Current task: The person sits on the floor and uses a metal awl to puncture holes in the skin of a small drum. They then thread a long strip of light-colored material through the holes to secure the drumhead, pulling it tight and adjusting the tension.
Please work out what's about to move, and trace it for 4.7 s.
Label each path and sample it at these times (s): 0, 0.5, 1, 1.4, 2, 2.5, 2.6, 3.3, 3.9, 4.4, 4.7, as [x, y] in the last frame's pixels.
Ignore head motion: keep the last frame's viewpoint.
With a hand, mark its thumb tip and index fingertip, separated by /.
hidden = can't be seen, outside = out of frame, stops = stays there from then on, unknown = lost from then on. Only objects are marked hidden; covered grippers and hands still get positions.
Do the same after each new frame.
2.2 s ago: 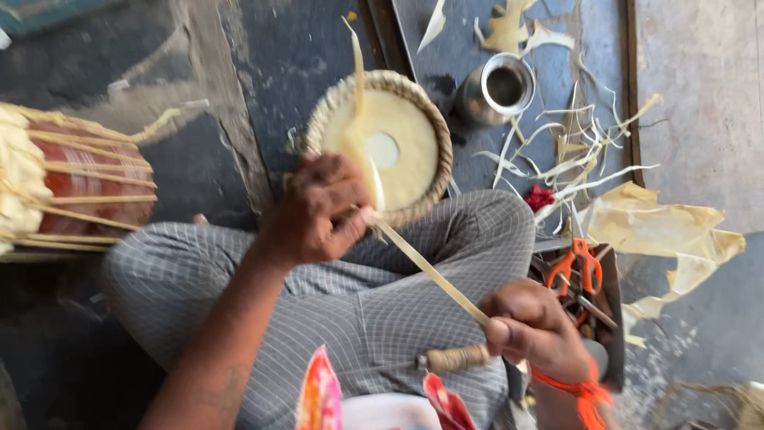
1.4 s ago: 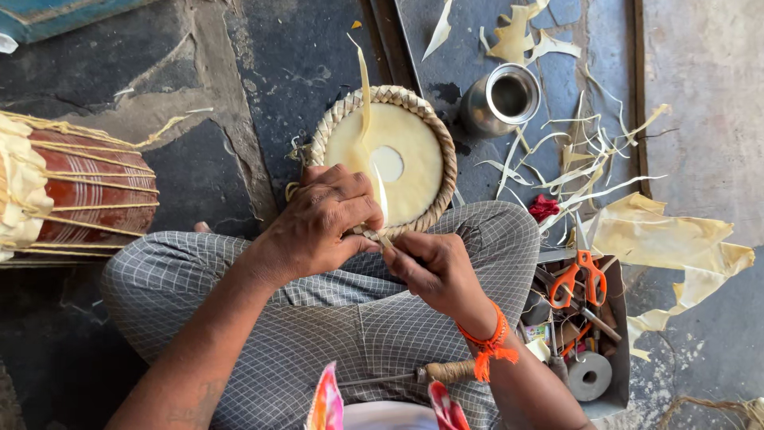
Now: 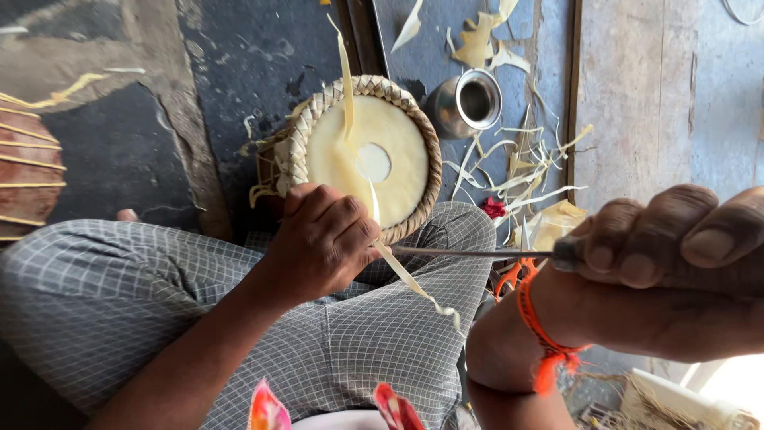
small drum with braided rim: [356, 159] [360, 154] [350, 153] [340, 156] [342, 150] [359, 155] [368, 160] [423, 210] [458, 270] [459, 278] [459, 278]
metal awl with wooden handle: [555, 254] [541, 250] [515, 312] [486, 327] [490, 317] [451, 332] [439, 343] [406, 340] [453, 412] stops
long pale rawhide strip: [376, 227] [380, 227] [374, 220] [370, 214] [367, 208] [369, 218] [368, 220] [369, 237] [403, 280] [415, 296] [419, 305]
left hand: [377, 257]/[372, 233] [381, 255]/[376, 234] [385, 248]/[375, 226] [380, 239]/[375, 223] [379, 238]/[373, 220] [375, 241]/[371, 225] [375, 242]/[368, 226] [364, 223]/[353, 213] [401, 268]/[410, 267] [410, 299]/[399, 295] [452, 368]/[430, 352]
right hand: outside/[699, 262] outside/[686, 268] [625, 383]/[643, 355] [525, 402]/[503, 334] [518, 358]/[503, 306] [467, 371]/[458, 326] [457, 366]/[445, 325] [415, 346]/[387, 310] [422, 286]/[407, 280] [451, 364]/[434, 346] [440, 360]/[433, 336]

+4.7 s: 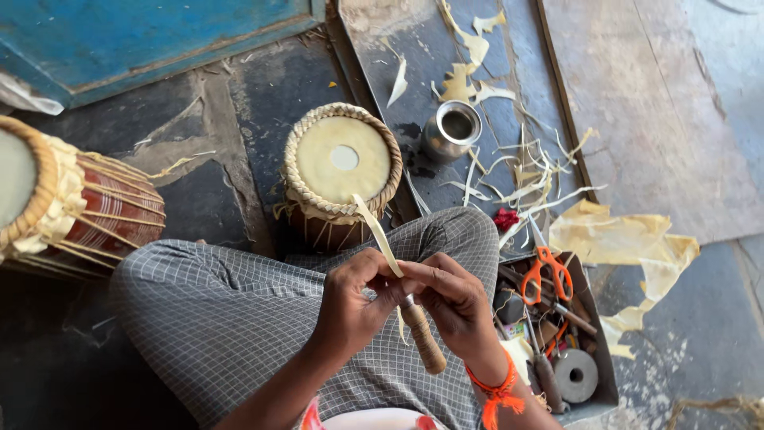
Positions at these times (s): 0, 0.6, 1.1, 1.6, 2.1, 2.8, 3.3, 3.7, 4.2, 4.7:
small drum with braided rim: [341, 173] [320, 167] [308, 165] [311, 164] [302, 159] [306, 158] [318, 152] [322, 151] [322, 142] [322, 148]
metal awl with wooden handle: [409, 307] [399, 301] [401, 297] [401, 296] [453, 355] [407, 366] stops
long pale rawhide strip: [382, 242] [365, 222] [359, 219] [362, 218] [358, 200] [350, 253] [375, 255] [343, 257] [351, 234] [350, 250]
left hand: [415, 285]/[401, 280] [334, 190]/[318, 202] [338, 188]/[324, 200] [349, 194]/[335, 201] [322, 186]/[318, 182] [337, 227]/[330, 220] [334, 226]/[327, 218] [338, 247]/[333, 228] [336, 241]/[335, 223] [337, 249]/[333, 223]
right hand: [420, 294]/[402, 268] [393, 323]/[389, 285] [393, 317]/[384, 285] [389, 314]/[379, 290] [477, 373]/[452, 349] [355, 244]/[347, 258] [466, 287]/[463, 318] [362, 247]/[361, 251] [348, 245]/[351, 246] [388, 235]/[378, 244]

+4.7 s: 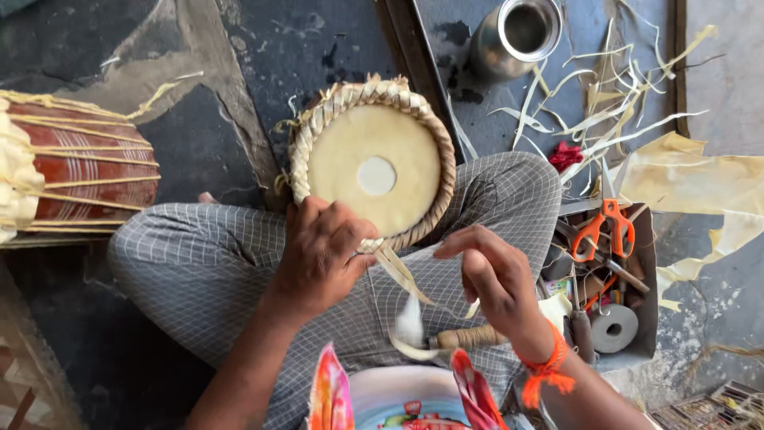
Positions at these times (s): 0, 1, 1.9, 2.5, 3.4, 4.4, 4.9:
small drum with braided rim: [372, 165] [358, 125] [347, 180] [338, 187] [347, 134] [343, 130] [345, 141]
metal awl with wooden handle: [437, 342] [437, 342] [437, 342] [437, 342] [493, 209] [462, 196] [458, 188]
long pale rawhide strip: [395, 268] [376, 198] [398, 133] [373, 85] outside [354, 4] [354, 4]
left hand: [379, 259]/[376, 235] [388, 205]/[376, 197] [369, 108]/[355, 105] [372, 117]/[355, 118] [355, 33]/[343, 41] [393, 96]/[343, 59] [401, 95]/[340, 56]
right hand: [448, 263]/[431, 263] [442, 114]/[430, 117] [378, 165]/[398, 150] [356, 199]/[370, 199] [509, 270]/[506, 216] [456, 261]/[456, 199] [453, 239]/[454, 190]

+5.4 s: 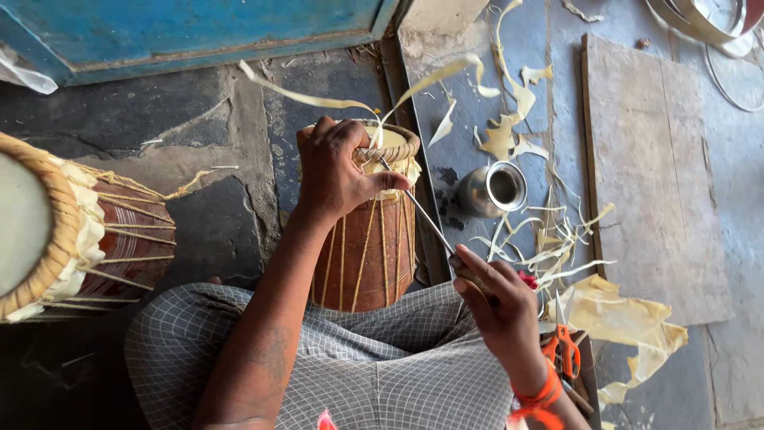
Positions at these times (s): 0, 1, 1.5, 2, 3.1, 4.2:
small drum with braided rim: [363, 220] [359, 223] [362, 243] [360, 247] [367, 245] [363, 237]
metal awl with wooden handle: [454, 257] [392, 258] [392, 296] stops
long pale rawhide strip: [382, 122] [382, 122] [417, 175] [418, 224] [387, 175] [388, 135]
left hand: [410, 190]/[362, 152] [413, 189]/[377, 157] [400, 210]/[385, 188] [392, 198]/[383, 196] [406, 203]/[386, 197] [403, 201]/[388, 193]
right hand: [456, 284]/[461, 248] [384, 279]/[403, 239] [463, 322]/[467, 294] [495, 309]/[477, 305] [422, 206]/[448, 173] [397, 263]/[415, 249]

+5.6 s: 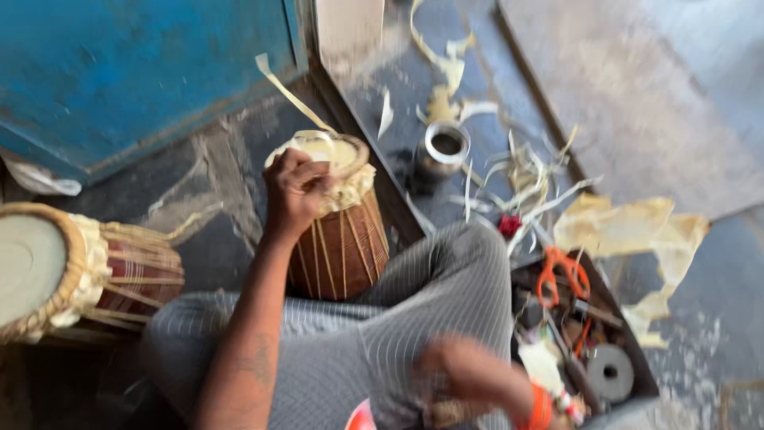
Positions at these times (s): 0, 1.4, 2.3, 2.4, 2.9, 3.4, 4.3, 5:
small drum with braided rim: [330, 217] [321, 195] [324, 209] [325, 211] [327, 204] [327, 202] [321, 201] [320, 198]
metal awl with wooden handle: [439, 412] [417, 364] [436, 392] [449, 356] [429, 232] [425, 204] [421, 191] [406, 179]
long pale rawhide strip: [325, 136] [344, 193] [339, 155] stops
left hand: [334, 175]/[326, 170] [334, 179]/[330, 172] [327, 167]/[320, 160] [332, 166]/[322, 161] [357, 185]/[330, 168] [370, 190]/[329, 175] [371, 184]/[326, 177] [365, 185]/[330, 174]
right hand: [430, 357]/[424, 330] [348, 202]/[359, 201] [464, 406]/[459, 379] [475, 374]/[468, 349] [448, 273]/[443, 232] [455, 251]/[437, 211] [457, 227]/[439, 192] [447, 222]/[417, 179]

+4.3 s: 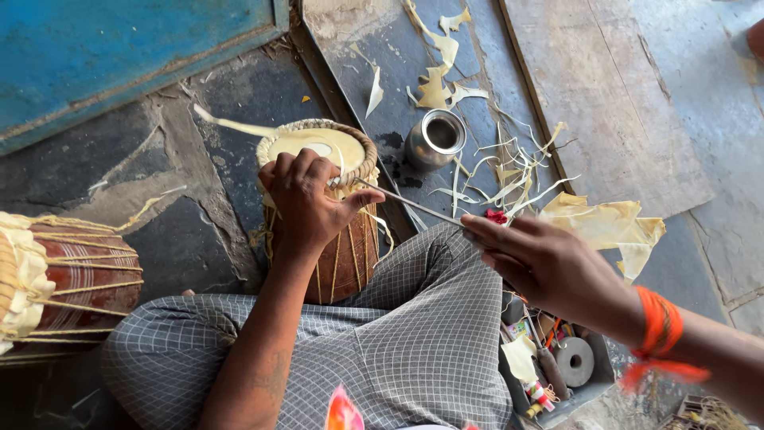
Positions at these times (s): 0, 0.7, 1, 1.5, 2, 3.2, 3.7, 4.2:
small drum with braided rim: [325, 213] [324, 209] [325, 208] [326, 205] [327, 204] [321, 212] [347, 212] [360, 237]
metal awl with wooden handle: [463, 227] [459, 222] [462, 224] [460, 225] [458, 228] [425, 198] [377, 70] [377, 99]
left hand: [386, 198]/[330, 183] [380, 199]/[335, 180] [380, 198]/[336, 179] [379, 198]/[336, 177] [378, 197]/[336, 175] [358, 172]/[301, 160] [361, 142]/[330, 133] [362, 157]/[340, 153]
right hand: [488, 260]/[468, 217] [488, 263]/[456, 210] [493, 271]/[460, 215] [488, 272]/[462, 219] [484, 279]/[458, 224] [466, 237]/[440, 188] [406, 78]/[405, 70] [408, 106]/[395, 109]

